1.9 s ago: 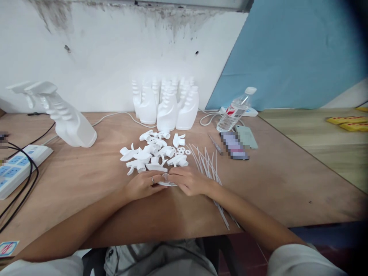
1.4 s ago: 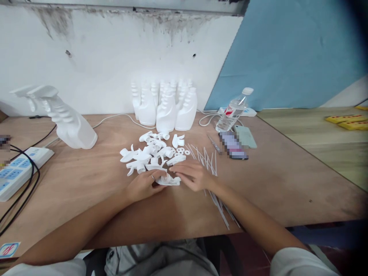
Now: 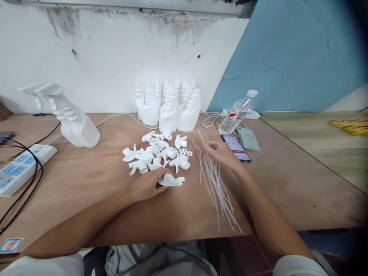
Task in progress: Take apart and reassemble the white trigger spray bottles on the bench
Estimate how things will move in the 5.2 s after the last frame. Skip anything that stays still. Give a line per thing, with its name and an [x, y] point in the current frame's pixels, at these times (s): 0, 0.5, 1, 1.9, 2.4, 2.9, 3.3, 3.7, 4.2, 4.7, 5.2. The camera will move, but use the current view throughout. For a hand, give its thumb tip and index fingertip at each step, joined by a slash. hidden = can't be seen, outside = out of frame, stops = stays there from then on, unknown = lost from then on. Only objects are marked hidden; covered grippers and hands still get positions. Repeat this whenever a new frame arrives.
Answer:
white trigger sprayer head: [172, 181] [172, 180] [171, 181] [169, 182] [171, 177] [211, 137] [233, 130] [245, 127] [229, 130] [228, 130] [245, 119]
white plastic bottle body: [169, 114] [169, 114] [169, 114] [169, 114] [169, 114] [169, 114] [171, 114] [149, 112] [130, 124] [131, 126] [170, 147]
thin translucent dip tube: [206, 147] [194, 150] [199, 157] [185, 157] [167, 155] [170, 130] [203, 120] [211, 112] [192, 124] [191, 125] hidden
left hand: [167, 184]/[171, 176] [168, 185]/[172, 176] [167, 185]/[174, 174] [167, 185]/[172, 177] [170, 182]/[170, 171] [175, 136]/[175, 124] [168, 122]/[164, 114] [146, 117]/[141, 107] [128, 128]/[128, 119] [129, 130]/[131, 122] [162, 150]/[163, 134]
right hand: [205, 149]/[207, 152] [191, 160]/[192, 162] [180, 169]/[178, 169] [170, 175]/[169, 181] [175, 176]/[171, 162] [219, 136]/[218, 133] [241, 128]/[240, 129] [250, 127]/[248, 126] [234, 129]/[233, 128] [232, 130]/[230, 130] [242, 129]/[235, 121]

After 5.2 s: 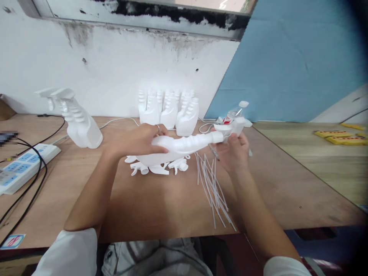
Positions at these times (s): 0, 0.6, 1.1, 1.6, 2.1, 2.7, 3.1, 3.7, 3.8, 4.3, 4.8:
white trigger sprayer head: [235, 126] [203, 136] [172, 129] [174, 131] [174, 134] [173, 135] [172, 135] [172, 132] [176, 130] [177, 129] [169, 133]
white plastic bottle body: [173, 148] [178, 172] [166, 171] [168, 171] [168, 172] [168, 173] [168, 172] [169, 174] [172, 176] stops
left hand: [165, 150]/[165, 137] [186, 158]/[180, 146] [168, 128]/[166, 127] [171, 131]/[168, 129] [169, 135]/[167, 132] [170, 135]/[166, 133] [170, 137]/[166, 134] [167, 134]/[165, 129] [156, 131]/[158, 120] [130, 133]/[133, 127] [166, 129]/[159, 137]
right hand: [232, 134]/[227, 128] [205, 134]/[193, 146] [177, 147]/[164, 145] [177, 148]/[165, 146] [173, 147]/[162, 149] [172, 148]/[163, 148] [177, 146]/[164, 148] [172, 146]/[162, 145] [172, 146]/[162, 144] [169, 146]/[163, 143] [168, 151]/[157, 147]

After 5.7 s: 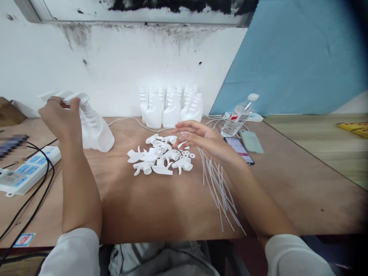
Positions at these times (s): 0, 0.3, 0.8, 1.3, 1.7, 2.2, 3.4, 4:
white trigger sprayer head: [149, 156] [149, 156] [149, 156] [152, 157] [159, 162] [173, 177] stops
small white ring washer: [192, 156] [192, 156] [192, 156] [194, 155] [191, 154] [180, 167] hidden hidden
left hand: [78, 103]/[70, 108] [79, 103]/[66, 103] [74, 85]/[73, 82] [157, 164]/[154, 151] [167, 178]/[161, 167] [170, 183]/[174, 177] stops
right hand: [182, 134]/[176, 127] [184, 134]/[177, 127] [194, 144]/[192, 146] [194, 155]/[192, 155] [193, 153]/[191, 155] [184, 171]/[179, 171] [182, 180]/[177, 181] [181, 179]/[176, 181]

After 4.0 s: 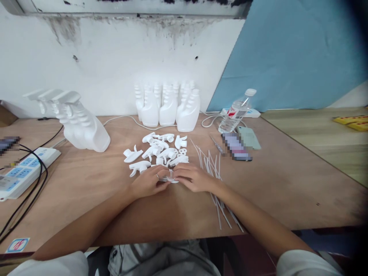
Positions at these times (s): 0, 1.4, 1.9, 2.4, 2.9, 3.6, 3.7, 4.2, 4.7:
white trigger sprayer head: [170, 177] [172, 178] [171, 178] [171, 177] [171, 178] [172, 174] [173, 172] [220, 140] [250, 128]
thin translucent dip tube: hidden [202, 154] [200, 135] [196, 147] [190, 157] [167, 139] [167, 134] [236, 103] [231, 106]
left hand: [168, 182]/[171, 176] [169, 182]/[173, 173] [170, 182]/[174, 173] [170, 182]/[174, 172] [170, 183]/[174, 172] [173, 172]/[164, 161] [174, 170]/[164, 160] [183, 122]/[180, 116] [187, 122]/[183, 113]
right hand: [178, 178]/[173, 181] [202, 153]/[205, 158] [186, 159]/[187, 152] [183, 164]/[180, 159] [173, 172]/[174, 176] [183, 171]/[174, 161] [184, 171]/[173, 164] [215, 147]/[224, 133] [243, 134]/[253, 124]

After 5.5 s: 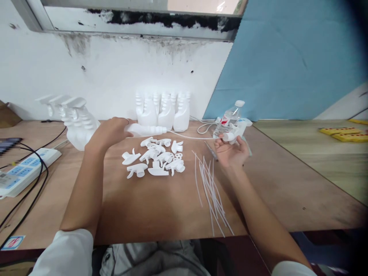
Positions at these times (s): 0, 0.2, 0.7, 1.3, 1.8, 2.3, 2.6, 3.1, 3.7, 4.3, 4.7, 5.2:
white plastic bottle body: [137, 130] [137, 131] [148, 138] [170, 161] [159, 166] [159, 166] [159, 166] [157, 169] [158, 169] [158, 168] [158, 169] [166, 172]
white trigger sprayer head: [237, 130] [237, 129] [230, 132] [203, 118] [161, 131] [166, 135] [167, 135] [168, 139] [168, 139] [168, 139] [168, 139] [172, 139]
left hand: [132, 134]/[137, 126] [131, 135]/[135, 127] [140, 141]/[144, 132] [165, 171]/[169, 155] [160, 130]/[161, 122] [161, 133]/[165, 131] [163, 133]/[167, 131] [163, 137]/[164, 136] [163, 138]/[164, 137] [164, 138]/[164, 138] [164, 138]/[163, 138] [137, 124]/[142, 113]
right hand: [238, 136]/[230, 135] [238, 136]/[231, 135] [231, 135]/[225, 135] [198, 131]/[196, 127] [162, 145]/[162, 133] [163, 152]/[154, 147] [169, 146]/[156, 148] [157, 152]/[155, 155] [160, 151]/[156, 156] [163, 151]/[156, 156] [160, 151]/[156, 153] [162, 159]/[158, 157]

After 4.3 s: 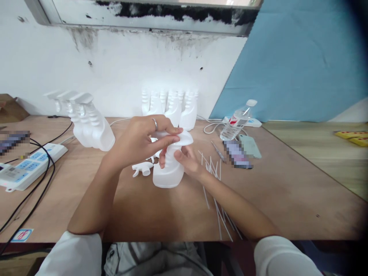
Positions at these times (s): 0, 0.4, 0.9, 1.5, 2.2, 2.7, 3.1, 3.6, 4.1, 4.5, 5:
white plastic bottle body: [169, 169] [169, 170] [177, 173] [180, 173] [146, 146] [110, 133] [109, 133] [107, 132] [105, 131] [103, 132] [114, 141]
white trigger sprayer head: [181, 139] [180, 139] [185, 139] [188, 140] [128, 97] [95, 98] [93, 99] [92, 99] [90, 98] [85, 98] [85, 98]
left hand: [178, 138]/[177, 137] [177, 138]/[176, 137] [149, 122]/[154, 110] [127, 108]/[127, 114] [121, 101]/[120, 95] [94, 101]/[88, 97] [94, 104]/[86, 98] [94, 104]/[87, 100] [90, 103]/[84, 98] [85, 102]/[78, 97] [124, 108]/[126, 107]
right hand: [175, 152]/[165, 156] [171, 152]/[166, 153] [173, 160]/[168, 157] [177, 160]/[172, 154] [175, 149]/[167, 134] [174, 145]/[168, 144] [173, 146]/[167, 149] [172, 147]/[169, 151] [172, 147]/[170, 152] [171, 148]/[168, 152] [186, 147]/[184, 150]

